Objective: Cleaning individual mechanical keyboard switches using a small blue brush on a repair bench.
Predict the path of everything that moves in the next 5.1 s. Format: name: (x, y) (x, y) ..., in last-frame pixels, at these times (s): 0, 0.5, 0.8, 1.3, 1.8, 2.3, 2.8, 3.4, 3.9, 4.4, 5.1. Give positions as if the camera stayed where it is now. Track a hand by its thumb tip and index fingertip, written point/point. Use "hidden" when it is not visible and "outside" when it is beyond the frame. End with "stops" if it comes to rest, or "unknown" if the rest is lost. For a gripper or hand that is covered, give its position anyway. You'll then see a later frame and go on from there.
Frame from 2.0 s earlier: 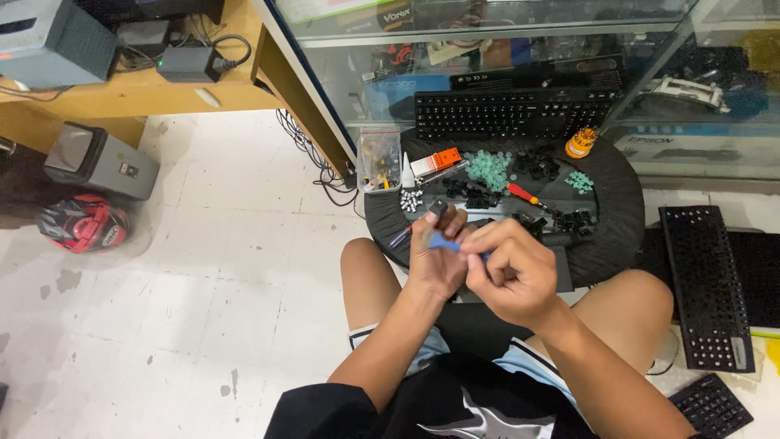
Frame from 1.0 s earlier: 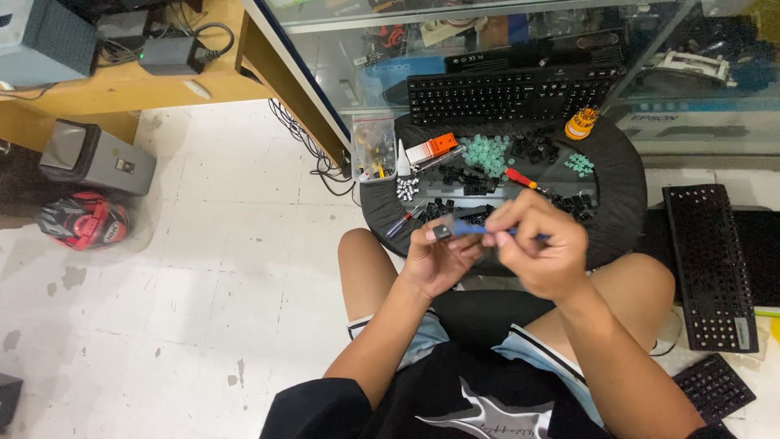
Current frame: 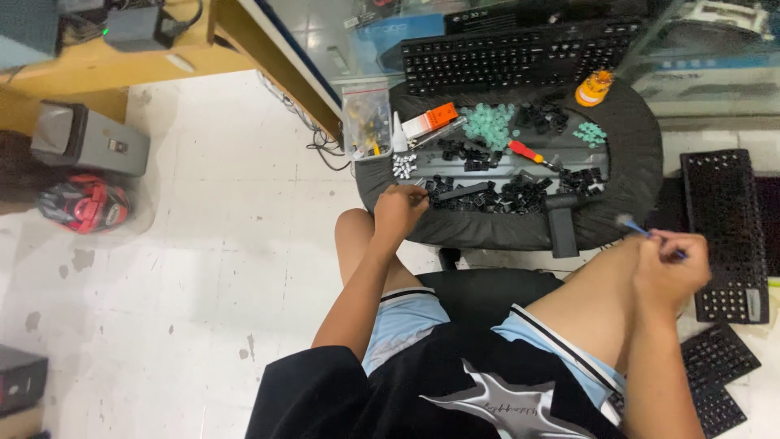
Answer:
small blue brush: (650, 235) (640, 229) (641, 231) (643, 231) (544, 226) (532, 233) (525, 233) (516, 235) (512, 230) (511, 233) (491, 266)
black keycap: hidden hidden hidden (454, 162) (488, 208) (476, 213) (468, 220) (467, 219) (468, 216) (463, 218) (461, 218)
left hand: (425, 202)/(426, 195) (431, 185)/(429, 182) (445, 161)/(442, 150) (454, 164)/(451, 161) (488, 210)/(486, 203) (479, 217)/(473, 211) (471, 223)/(467, 219) (470, 220)/(468, 214) (470, 219)/(467, 213) (464, 218)/(460, 215) (464, 219)/(458, 215)
right hand: (661, 238)/(663, 255) (648, 237)/(653, 247) (650, 237)/(652, 246) (651, 238)/(654, 249) (551, 225)/(574, 259) (536, 229)/(560, 267) (528, 227)/(559, 260) (521, 225)/(554, 266) (516, 231)/(546, 275) (521, 232)/(550, 282) (491, 268)/(529, 305)

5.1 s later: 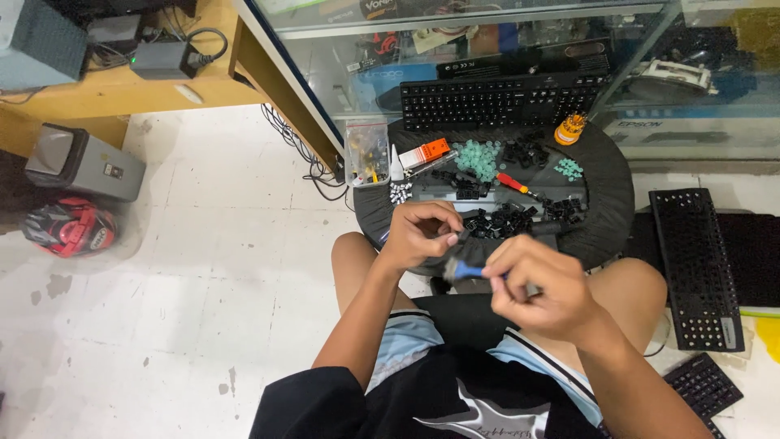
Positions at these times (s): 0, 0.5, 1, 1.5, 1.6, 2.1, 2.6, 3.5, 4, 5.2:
small blue brush: (490, 272) (542, 236) (525, 239) (523, 243) (539, 220) (506, 247) (518, 235) (521, 226) (499, 238) (617, 263)
black keycap: (459, 234) (462, 238) (468, 240) (458, 237) (456, 236) (451, 223) (449, 216) (451, 220) (442, 212) hidden
left hand: (462, 235)/(457, 231) (462, 239)/(460, 234) (474, 242)/(464, 237) (462, 236)/(455, 233) (459, 239)/(451, 231) (454, 225)/(445, 221) (450, 217)/(440, 215) (450, 224)/(438, 221) (441, 215)/(430, 214) (450, 203)/(446, 195)
right hand: (490, 274)/(526, 306) (547, 233)/(577, 268) (532, 239)/(556, 282) (531, 241)/(570, 279) (545, 213)/(576, 258) (506, 242)/(545, 272) (523, 231)/(556, 268) (524, 221)/(551, 266) (501, 233)/(532, 264) (626, 270)/(625, 285)

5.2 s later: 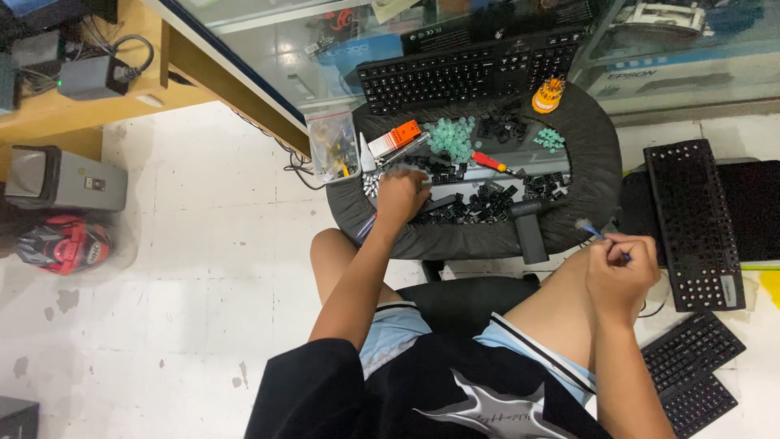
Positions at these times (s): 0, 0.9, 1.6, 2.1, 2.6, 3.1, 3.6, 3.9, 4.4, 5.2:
small blue brush: (602, 239) (598, 240) (476, 240) (458, 282) (485, 246) (477, 223) (465, 224) (458, 226) (455, 237) (437, 242)
black keycap: hidden (439, 183) (440, 221) (431, 227) (425, 245) (423, 246) (417, 233) (411, 223) (419, 207) (411, 199)
left hand: (429, 186)/(424, 178) (436, 185)/(434, 180) (442, 223)/(431, 216) (431, 231)/(422, 227) (426, 251)/(416, 245) (425, 251)/(413, 247) (420, 241)/(408, 234) (413, 230)/(404, 224) (419, 213)/(409, 209) (410, 203)/(408, 198)
right hand: (612, 245)/(611, 262) (608, 244)/(607, 264) (482, 244)/(501, 296) (460, 281)/(491, 319) (494, 241)/(516, 277) (486, 219)/(510, 254) (475, 220)/(503, 236) (468, 221)/(502, 239) (471, 235)/(492, 281) (445, 241)/(454, 277)

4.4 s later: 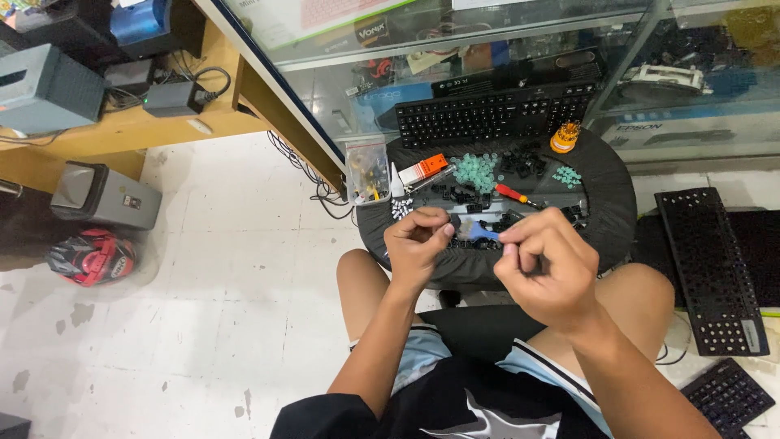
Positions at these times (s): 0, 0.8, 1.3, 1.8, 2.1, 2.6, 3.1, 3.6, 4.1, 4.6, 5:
small blue brush: (497, 238) (480, 242) (481, 236) (461, 243) (487, 221) (489, 227) (493, 236) (596, 223) (641, 257) (645, 249) (641, 248)
black keycap: (455, 222) (447, 215) (443, 216) (444, 213) (443, 214) (445, 218) (447, 219) (427, 215) (450, 230) hidden hidden
left hand: (454, 227)/(445, 224) (446, 219)/(443, 215) (444, 219)/(437, 227) (441, 213)/(441, 219) (438, 218)/(432, 221) (445, 219)/(439, 225) (447, 220)/(442, 221) (424, 217)/(422, 214) (447, 230)/(447, 225) (462, 216)/(458, 205) (469, 218)/(467, 208)
right hand: (512, 236)/(531, 278) (488, 241)/(496, 272) (493, 240)/(506, 280) (470, 248)/(482, 278) (500, 225)/(508, 259) (502, 231)/(515, 260) (503, 234)/(519, 265) (602, 227)/(613, 232) (648, 262)/(660, 265) (643, 257)/(656, 257) (648, 249)/(653, 244)

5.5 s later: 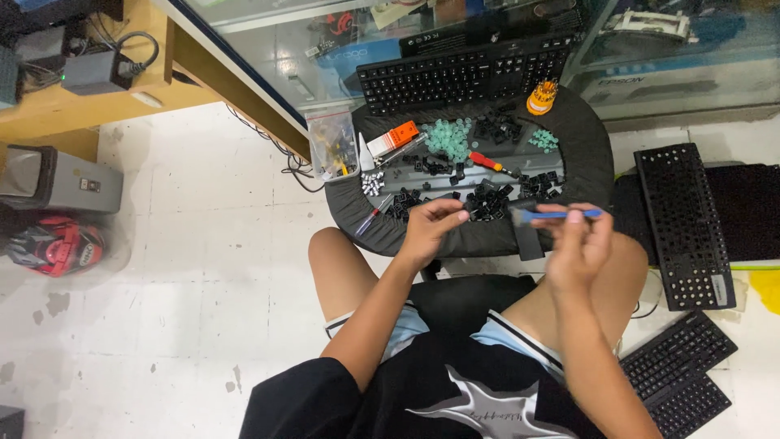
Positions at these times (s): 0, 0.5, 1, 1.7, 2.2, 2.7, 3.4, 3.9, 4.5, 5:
small blue brush: (557, 215) (508, 218) (485, 239) (476, 215) (465, 221) (467, 203) (452, 232) (433, 230) (442, 236) (442, 225)
black keycap: (468, 209) (458, 219) (437, 231) (434, 234) (423, 228) (418, 217) (420, 194) (413, 195) (405, 206) (396, 208)
left hand: (468, 215)/(461, 203) (458, 224)/(455, 216) (439, 234)/(434, 227) (435, 238)/(430, 234) (428, 230)/(423, 225) (419, 219)/(414, 218) (417, 199)/(415, 195) (409, 196)/(413, 195) (405, 211)/(408, 236) (392, 211)/(397, 237)
right hand: (579, 214)/(576, 207) (512, 218)/(513, 213) (481, 245)/(497, 233) (473, 217)/(491, 218) (462, 219)/(479, 221) (467, 203)/(482, 205) (445, 227)/(452, 245) (424, 227)/(428, 246) (435, 235)/(446, 257) (440, 220)/(453, 242)

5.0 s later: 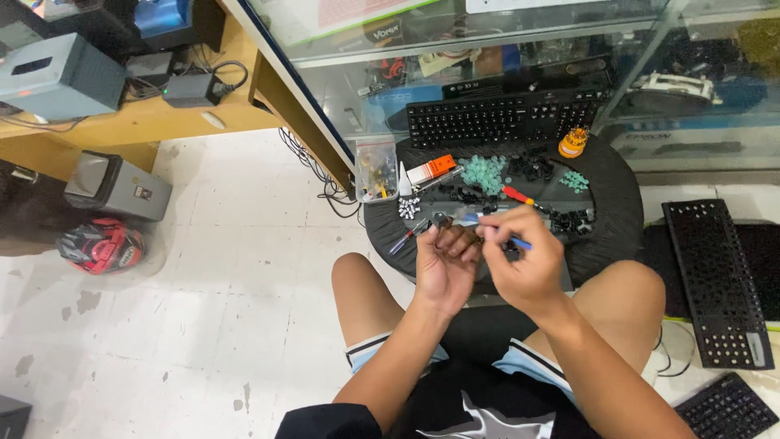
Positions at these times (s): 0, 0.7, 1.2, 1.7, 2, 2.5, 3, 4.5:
small blue brush: (491, 229) (488, 242) (474, 254) (488, 227) (494, 236) (628, 241) (645, 249) (540, 237)
left hand: (436, 223)/(438, 248) (439, 219)/(442, 243) (436, 220)/(445, 244) (441, 222)/(444, 246) (443, 224)/(452, 246) (433, 234)/(429, 233) (455, 227)/(449, 226) (483, 229)/(482, 224)
right hand: (489, 225)/(501, 245) (480, 235)/(492, 262) (465, 247)/(479, 271) (489, 225)/(496, 245) (488, 234)/(508, 243) (629, 235)/(639, 240) (646, 244)/(659, 250) (533, 234)/(552, 250)

